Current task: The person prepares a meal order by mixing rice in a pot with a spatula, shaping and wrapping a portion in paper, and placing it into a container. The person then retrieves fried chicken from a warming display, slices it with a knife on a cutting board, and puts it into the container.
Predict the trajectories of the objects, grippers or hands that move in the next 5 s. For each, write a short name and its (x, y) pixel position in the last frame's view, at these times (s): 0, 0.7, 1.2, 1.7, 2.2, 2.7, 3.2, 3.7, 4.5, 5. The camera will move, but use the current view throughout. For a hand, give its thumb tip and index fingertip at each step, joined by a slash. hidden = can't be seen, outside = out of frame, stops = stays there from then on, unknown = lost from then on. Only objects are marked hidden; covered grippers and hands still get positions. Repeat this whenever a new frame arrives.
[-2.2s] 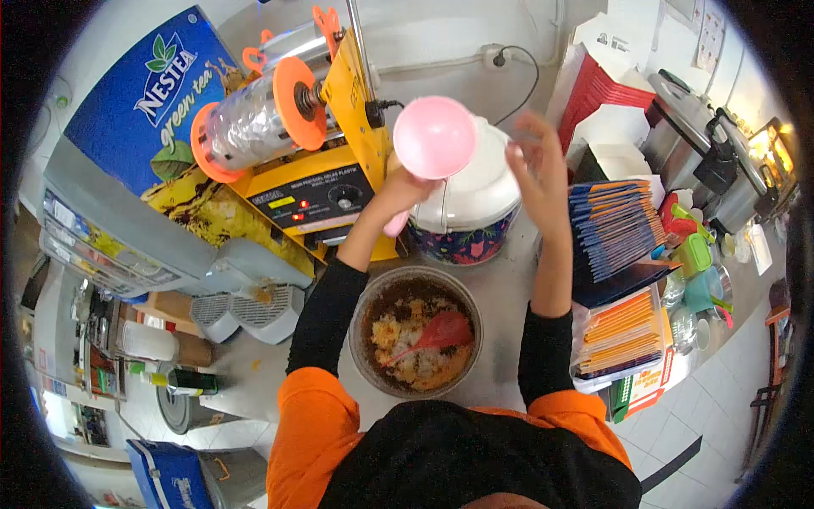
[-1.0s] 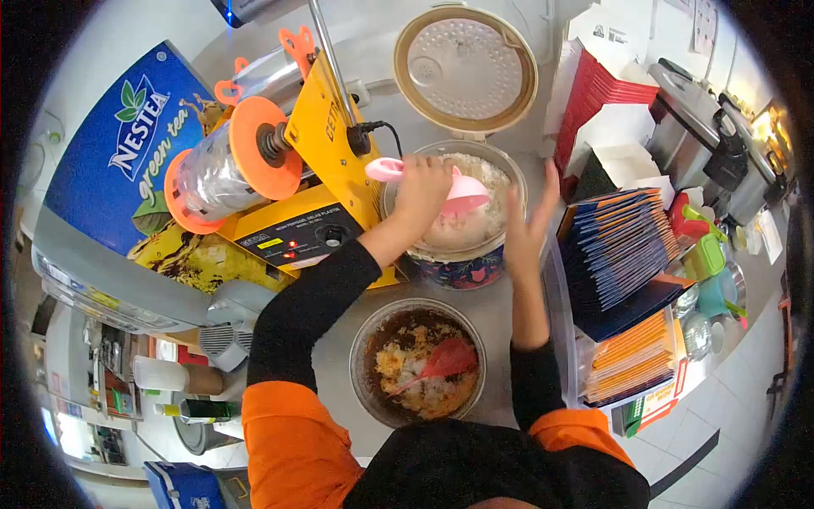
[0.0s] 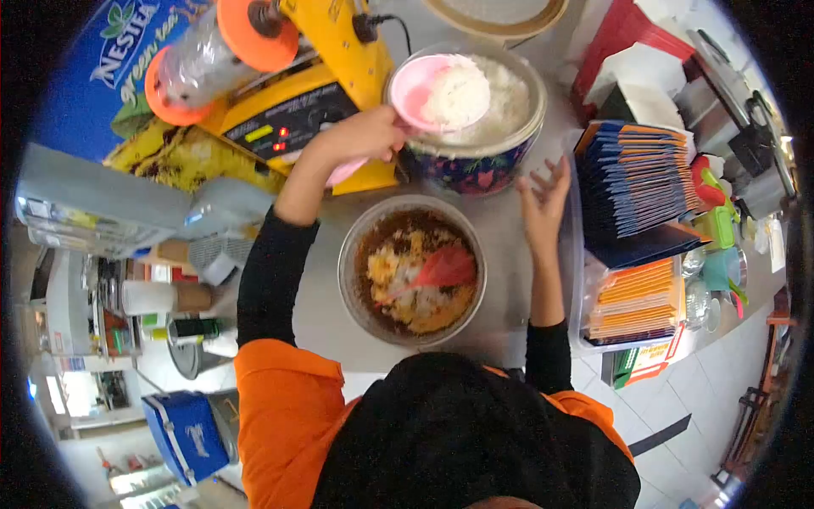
pink plastic scoop: (426, 99) (311, 258) (372, 40) (533, 76) (534, 70) (534, 70) (534, 70) (534, 70) hidden hidden
white rice cooker lid: (496, 15) (501, 8) (485, 77) (457, 87) (457, 87) (457, 87) (457, 87) (457, 87) hidden hidden
metal mixing pot with rice: (411, 271) (411, 271) (411, 271) (411, 271) (415, 294) (699, 473) (749, 416) hidden (787, 290) hidden
red rice spatula: (440, 270) (440, 270) (440, 270) (440, 270) (440, 260) (694, 382) (717, 402) (772, 324) (765, 283) (759, 261)
left hand: (406, 142)/(416, 131) (319, 291)/(320, 277) (419, 106)/(380, 58) (505, 91)/(486, 54) (397, 307)/(390, 299) (675, 452)/(689, 435) (735, 405)/(738, 401) (782, 320)/(782, 317) (770, 297)/(767, 290) (769, 269)/(766, 269)
right hand: (521, 180)/(565, 158) outside (497, 111)/(484, 77) (495, 261)/(510, 236) (466, 340)/(490, 293) (643, 496)/(693, 461) (715, 447)/(729, 436) (769, 369)/(773, 367) (770, 307)/(770, 293) (773, 308)/(773, 294)

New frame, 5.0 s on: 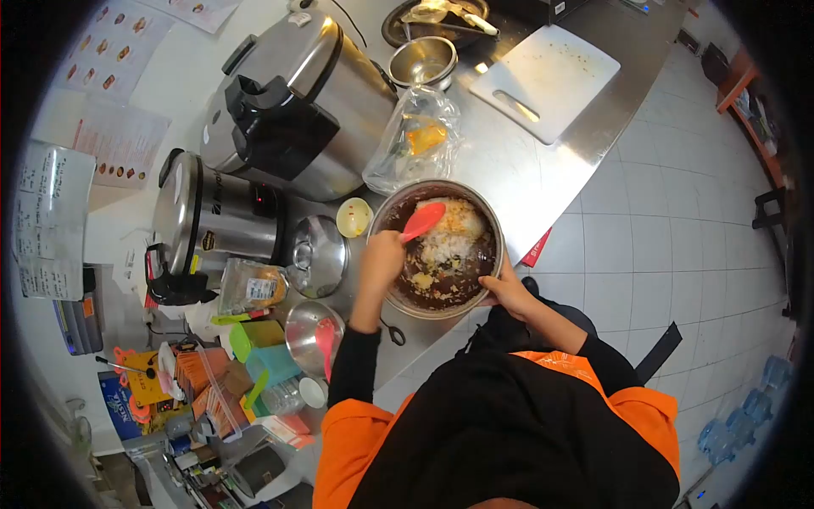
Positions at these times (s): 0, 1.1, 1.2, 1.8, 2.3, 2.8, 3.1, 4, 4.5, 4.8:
metal mixing pot with rice: (436, 248) (648, 142) hidden hidden hidden hidden hidden hidden hidden hidden
left hand: (406, 238)/(405, 244) (617, 58)/(600, 58) (646, 37)/(636, 35) (739, 81)/(736, 80) (704, 83)/(702, 86) (733, 63)/(731, 64) (736, 75)/(734, 78) (738, 71)/(737, 73) (731, 63)/(730, 65) (733, 64)/(733, 66)
right hand: (482, 283)/(492, 239) (710, 109)/(702, 113) (719, 125)/(717, 132) (740, 237)/(739, 241) unknown

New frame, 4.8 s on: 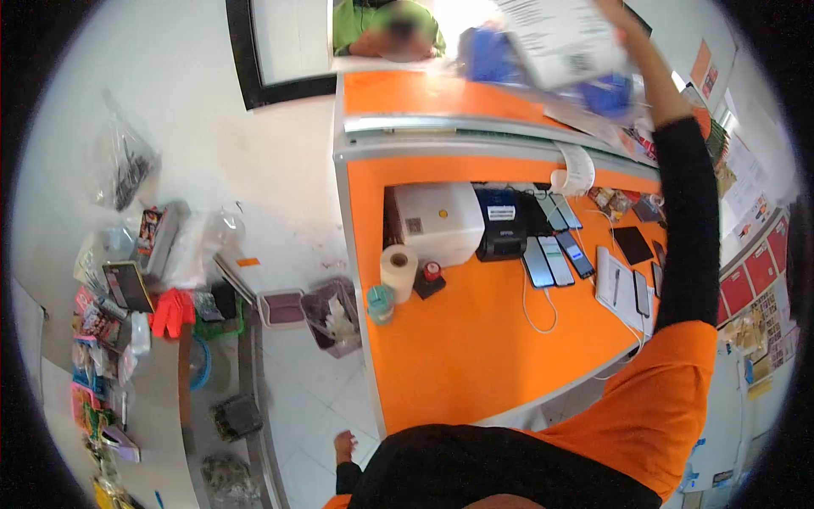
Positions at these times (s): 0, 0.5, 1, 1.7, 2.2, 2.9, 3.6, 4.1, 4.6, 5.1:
plastic takeaway bag with order and receipt: (553, 53) (443, 66) (434, 64) stops
long printed receipt: (501, 213) (501, 213) (501, 213) (500, 209) (496, 205) (495, 204) (532, 245) (605, 179) (603, 171) (596, 170)
left hand: (348, 430)/(352, 430) (350, 463)/(343, 458) (301, 404)/(291, 404) (504, 258)/(492, 248) (497, 260)/(481, 251) (512, 258)/(502, 240) stops
right hand: outside/(543, 10) (455, 18)/(469, 20) (523, 293)/(518, 285) (505, 215)/(496, 192) (502, 182)/(503, 169) (510, 166)/(508, 158) (560, 265)/(555, 266) (613, 160)/(611, 157) (600, 190)/(607, 155) (598, 196)/(600, 154)

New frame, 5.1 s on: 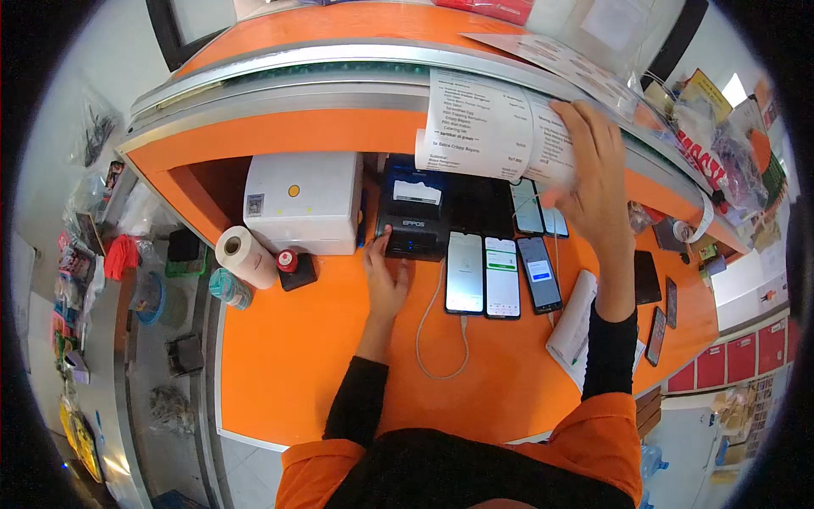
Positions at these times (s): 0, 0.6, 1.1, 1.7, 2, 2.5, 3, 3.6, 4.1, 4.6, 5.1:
short printed receipt: hidden (414, 190) (413, 183) (420, 176) (424, 176) (421, 228) (423, 357) hidden hidden hidden hidden
left hand: (402, 262)/(387, 236) (403, 260)/(385, 234) (400, 259)/(384, 233) (400, 258)/(383, 232) (400, 259)/(387, 232) (408, 261)/(406, 235) (376, 376)/(358, 321) unknown
right hand: (532, 199)/(565, 109) (435, 221)/(442, 193) (419, 187)/(424, 168) (426, 161)/(427, 145) (438, 150)/(446, 135) (441, 247)/(439, 231) (427, 356)/(430, 329) unknown

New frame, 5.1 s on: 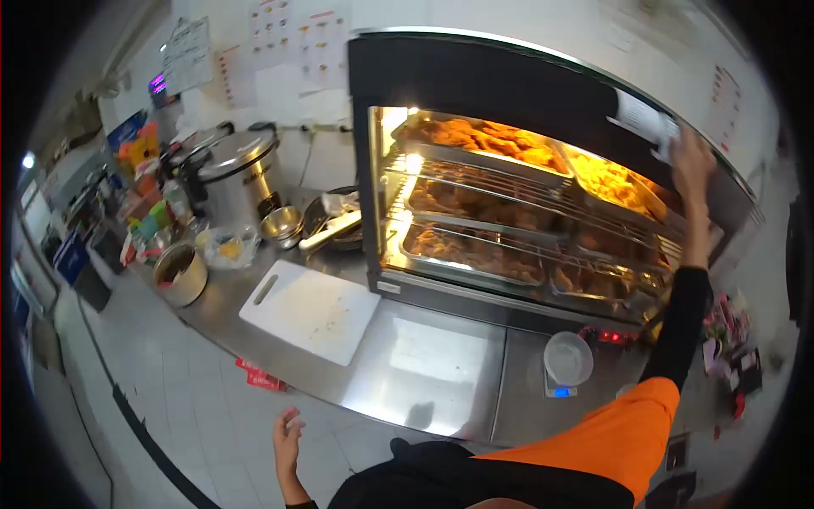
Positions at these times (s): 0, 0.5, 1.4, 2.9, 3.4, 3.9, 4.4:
red rice spatula: hidden (151, 281) (162, 269) (175, 255) (160, 249) (169, 240) (170, 251)
left hand: (298, 424)/(293, 411) (238, 389)/(239, 383) (168, 282)/(167, 283) (174, 274)/(177, 277) (165, 263)/(165, 264) (173, 249)/(175, 250) (175, 265)/(174, 273)
right hand: (676, 137)/(680, 120) (309, 267)/(292, 256) (189, 253)/(196, 246) (196, 255)/(199, 252) stops

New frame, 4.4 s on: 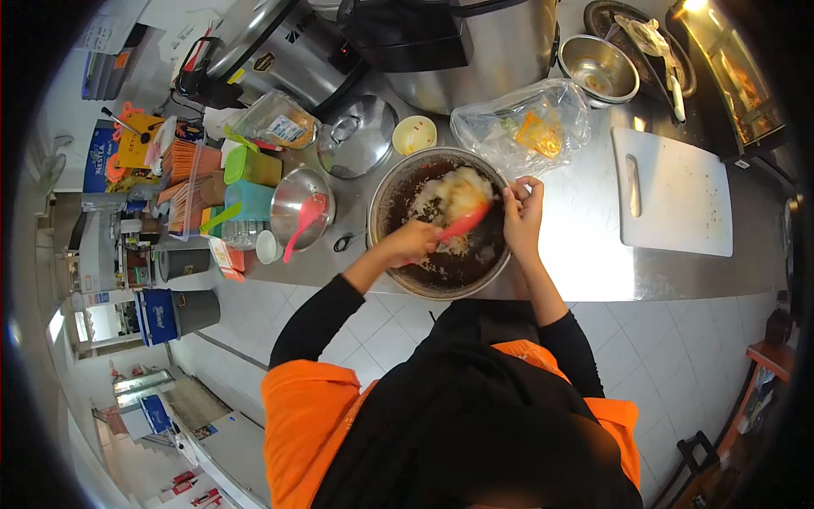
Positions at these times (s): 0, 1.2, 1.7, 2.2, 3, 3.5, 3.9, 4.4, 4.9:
red rice spatula: (462, 225) (461, 235) (462, 255) (452, 210) (469, 197) (428, 266) (425, 198) (428, 188) (448, 182)
left hand: (438, 234)/(444, 248) (432, 220)/(431, 217) (442, 252)/(439, 254) (429, 232)/(427, 237) (434, 211)/(437, 205) (412, 257)/(409, 257) (411, 216)/(415, 226) (422, 211)/(420, 215) (430, 211)/(430, 206)

